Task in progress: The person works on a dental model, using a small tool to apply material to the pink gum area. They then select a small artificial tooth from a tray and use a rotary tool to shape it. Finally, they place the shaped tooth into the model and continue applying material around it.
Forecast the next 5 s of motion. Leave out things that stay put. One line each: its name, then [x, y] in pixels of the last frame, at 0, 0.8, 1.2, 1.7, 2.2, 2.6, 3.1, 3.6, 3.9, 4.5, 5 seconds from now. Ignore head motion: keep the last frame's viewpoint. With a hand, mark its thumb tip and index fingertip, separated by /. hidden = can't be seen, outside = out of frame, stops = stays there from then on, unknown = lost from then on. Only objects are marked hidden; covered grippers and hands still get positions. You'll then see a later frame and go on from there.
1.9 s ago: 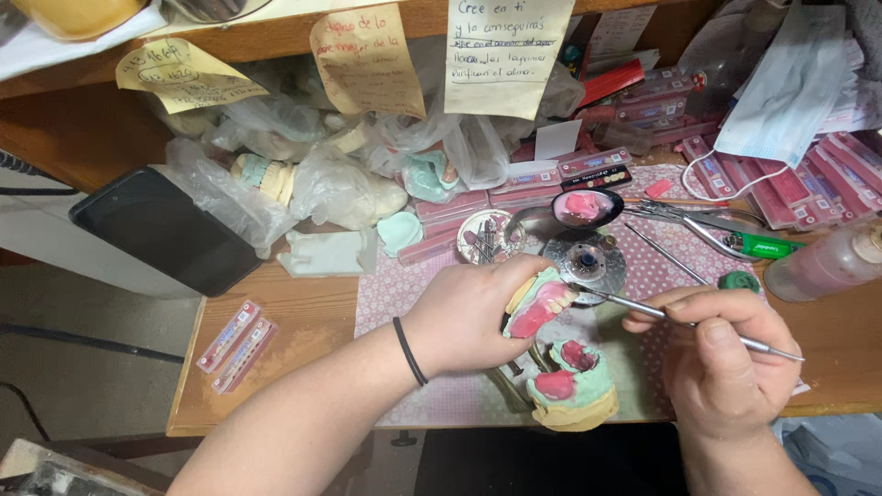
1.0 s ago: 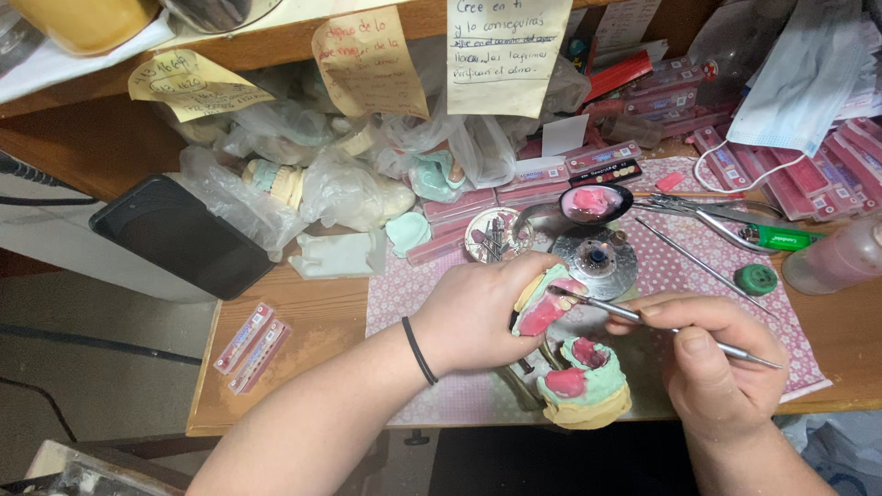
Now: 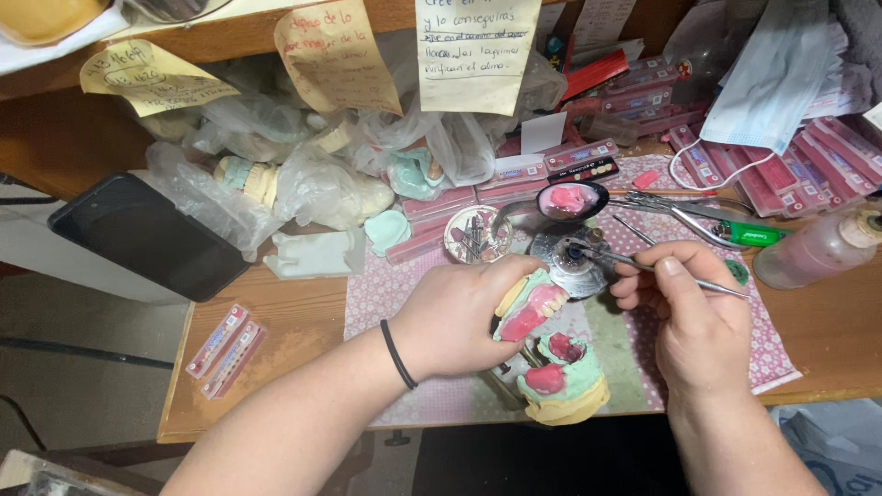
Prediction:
metal wax carving tool: [661, 271] [654, 273] [675, 285] [642, 341] [637, 352] [650, 334] [658, 347] [662, 338] [688, 256] [663, 242] [655, 330]
right hand: [661, 259]/[642, 261] [659, 263]/[640, 263] [679, 277]/[652, 269] [648, 350]/[611, 323] [639, 361]/[607, 337] [658, 341]/[627, 313] [663, 354]/[626, 326] [673, 347]/[641, 318] [694, 243]/[675, 243] [674, 232]/[648, 229] [666, 335]/[637, 317]

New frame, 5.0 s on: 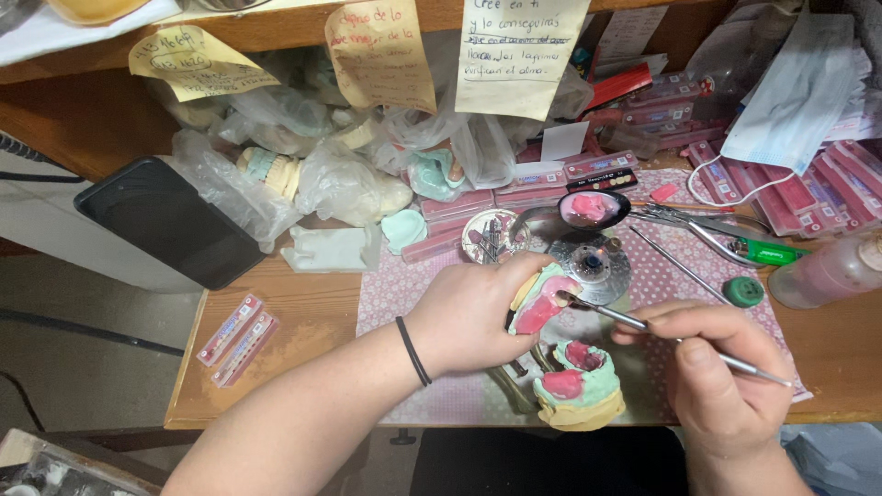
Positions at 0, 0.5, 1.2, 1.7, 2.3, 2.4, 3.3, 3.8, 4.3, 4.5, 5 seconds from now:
metal wax carving tool: [675, 340] [663, 342] [672, 336] [667, 328] [645, 342] [645, 344] [675, 338] [712, 288] [703, 263] [718, 285] [664, 338]
left hand: [534, 330]/[549, 263] [537, 330]/[549, 263] [533, 331]/[549, 264] [532, 333]/[547, 262] [538, 331]/[549, 263] [536, 330]/[551, 265] [531, 332]/[550, 260] [530, 332]/[547, 262] [534, 330]/[549, 260] [532, 331]/[550, 263] [522, 343]/[575, 285]
right hand: [687, 346]/[657, 327] [679, 351]/[642, 326] [682, 346]/[655, 323] [684, 333]/[649, 310] [655, 358]/[621, 327] [655, 360]/[620, 329] [700, 348]/[659, 317] [710, 282]/[681, 261] [707, 259]/[692, 248] [737, 289]/[693, 277] [602, 435]/[661, 372]

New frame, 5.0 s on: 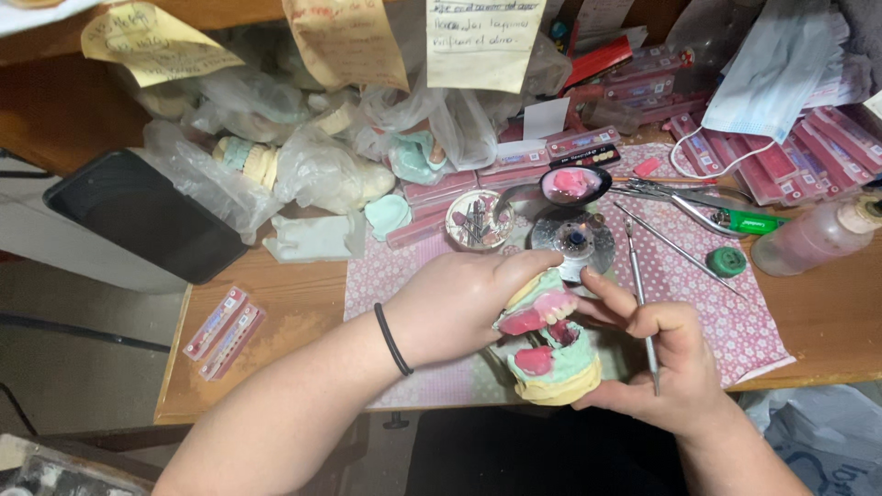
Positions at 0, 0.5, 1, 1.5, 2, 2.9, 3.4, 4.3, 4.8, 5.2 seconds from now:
dental model on hinged articulator: [546, 336] [539, 338] [537, 335] [539, 332] [540, 331] [540, 330] [542, 325] [502, 322] [483, 308] [475, 294]
metal wax carving tool: [642, 306] [624, 316] [633, 310] [674, 325] [666, 321] [660, 324] [663, 318] [672, 291] [655, 267] [651, 267]
left hand: [505, 319]/[554, 258] [505, 298]/[561, 256] [502, 298]/[547, 253] [494, 299]/[547, 250] [498, 299]/[545, 250] [495, 297]/[543, 249] [493, 301]/[534, 253] [491, 303]/[494, 244] [482, 283]/[469, 234] [479, 269]/[464, 217]
right hand: [585, 404]/[640, 339] [564, 387]/[619, 349] [567, 378]/[623, 345] [574, 382]/[647, 366] [573, 378]/[644, 364] [577, 381]/[635, 365] [584, 370]/[643, 355] [647, 387]/[649, 299] [679, 285]/[661, 268] [673, 292]/[667, 255]

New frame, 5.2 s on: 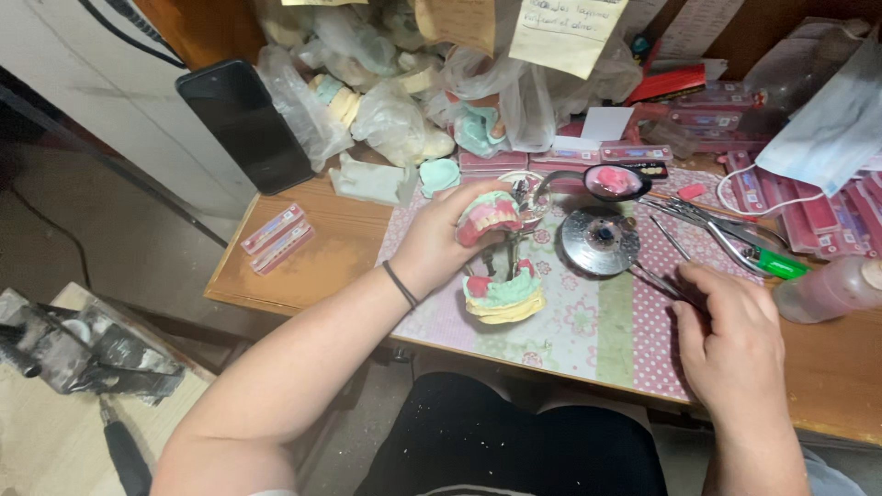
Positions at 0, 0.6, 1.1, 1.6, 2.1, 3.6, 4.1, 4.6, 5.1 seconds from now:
clear case of artificial teeth: [273, 227] [273, 227] [273, 227] [273, 227] [273, 227] [273, 227] [245, 266] [334, 296] [336, 292]
clear case of artificial teeth: [283, 247] [283, 247] [283, 247] [277, 245] [317, 260] [317, 258] [302, 248] stops
left hand: [508, 236]/[507, 187] [485, 248]/[477, 177] [240, 292]/[203, 257] [269, 270]/[259, 254] [316, 277]/[311, 257] [288, 253]/[281, 231] [231, 289]/[231, 272] [334, 306]/[329, 290] [336, 312]/[329, 268]
right hand: [682, 305]/[685, 270] [702, 301]/[691, 288] [606, 365]/[636, 392] [333, 369]/[306, 345] [337, 338]/[335, 292] [341, 351]/[317, 278] [326, 340]/[319, 250] [364, 297]/[347, 284] [358, 277]/[352, 271]

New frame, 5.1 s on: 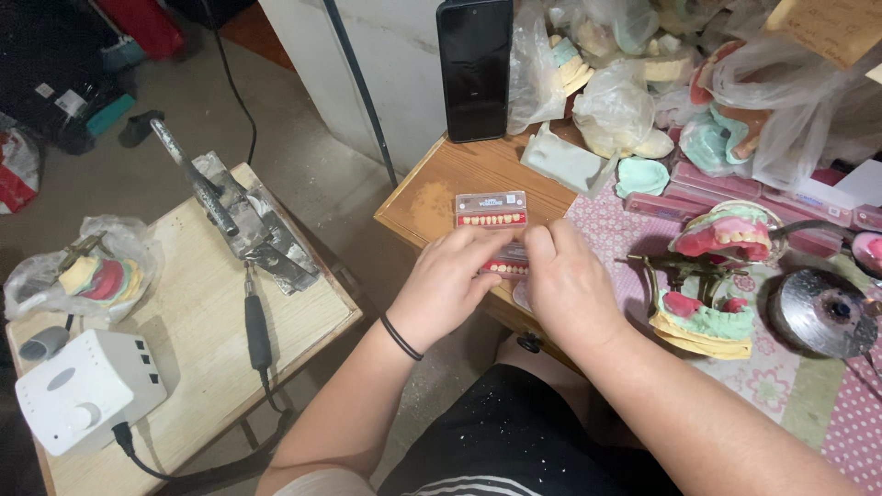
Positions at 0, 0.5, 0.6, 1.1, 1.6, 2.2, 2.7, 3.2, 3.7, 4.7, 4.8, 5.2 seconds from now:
dental model on hinged articulator: [708, 281] [708, 281] [708, 281] [708, 281] [708, 281] [708, 281] [708, 281] [710, 281] [741, 330] [760, 401] stops
metal wax carving tool: [874, 368] [874, 368] [874, 368] [874, 368] [874, 368] [874, 368] [874, 368] outside outside outside outside outside
clear case of artificial teeth: [507, 260] [507, 261] [504, 257] [540, 228] [543, 215] stops
clear case of artificial teeth: [491, 208] [491, 208] [491, 208] [478, 197] [463, 200] stops
left hand: [502, 280]/[515, 235] [503, 277]/[505, 253] [507, 276]/[504, 248] [495, 286]/[480, 207] [485, 289]/[478, 210] [611, 295]/[619, 212] [696, 266]/[681, 178] [720, 277]/[737, 205] [746, 304]/[810, 244] [808, 366]/[829, 319] [825, 376]/[832, 315] [840, 371]/[837, 325]
right hand: [536, 255]/[532, 247] [534, 265]/[532, 257] [526, 277]/[523, 246] [493, 308]/[559, 223] [483, 310]/[543, 223] [723, 394]/[715, 365] outside outside outside outside outside outside

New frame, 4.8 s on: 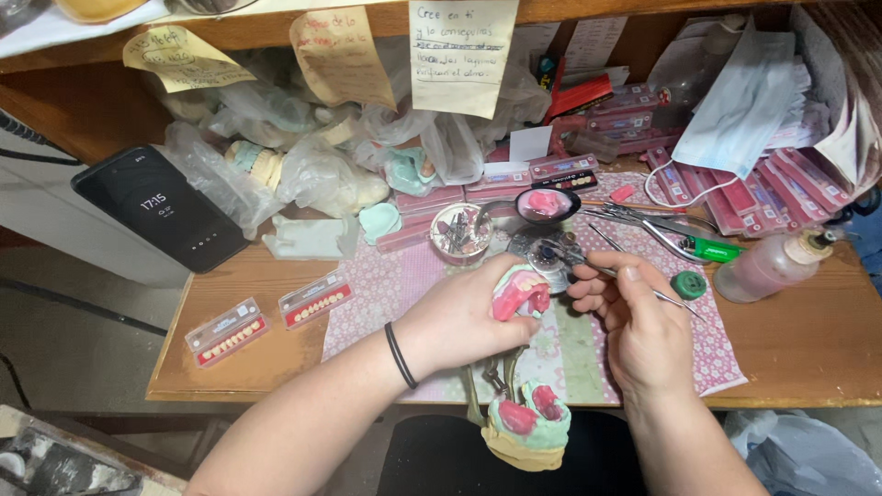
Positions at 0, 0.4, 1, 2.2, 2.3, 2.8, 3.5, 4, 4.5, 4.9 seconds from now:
dental model on hinged articulator: [522, 365] [514, 367] [502, 361] stops
metal wax carving tool: [631, 282] [622, 281] [610, 303] [607, 330] [600, 328] [605, 324] [597, 320] [583, 325] [564, 335] [601, 349]
left hand: [533, 330]/[530, 270] [532, 325]/[531, 279] [516, 315]/[504, 291] [506, 314]/[503, 285] [506, 315]/[503, 286] [506, 313]/[499, 289] [514, 305]/[500, 282] [509, 300]/[493, 286] [508, 303]/[499, 286] [513, 318]/[501, 287]
right hand: [628, 270]/[597, 255] [632, 273]/[600, 260] [602, 295]/[591, 279] [584, 320]/[573, 313] [574, 319]/[567, 313] [574, 312]/[564, 309] [564, 306]/[554, 306] [558, 314]/[548, 311] [540, 323]/[527, 320] [567, 331]/[551, 323]

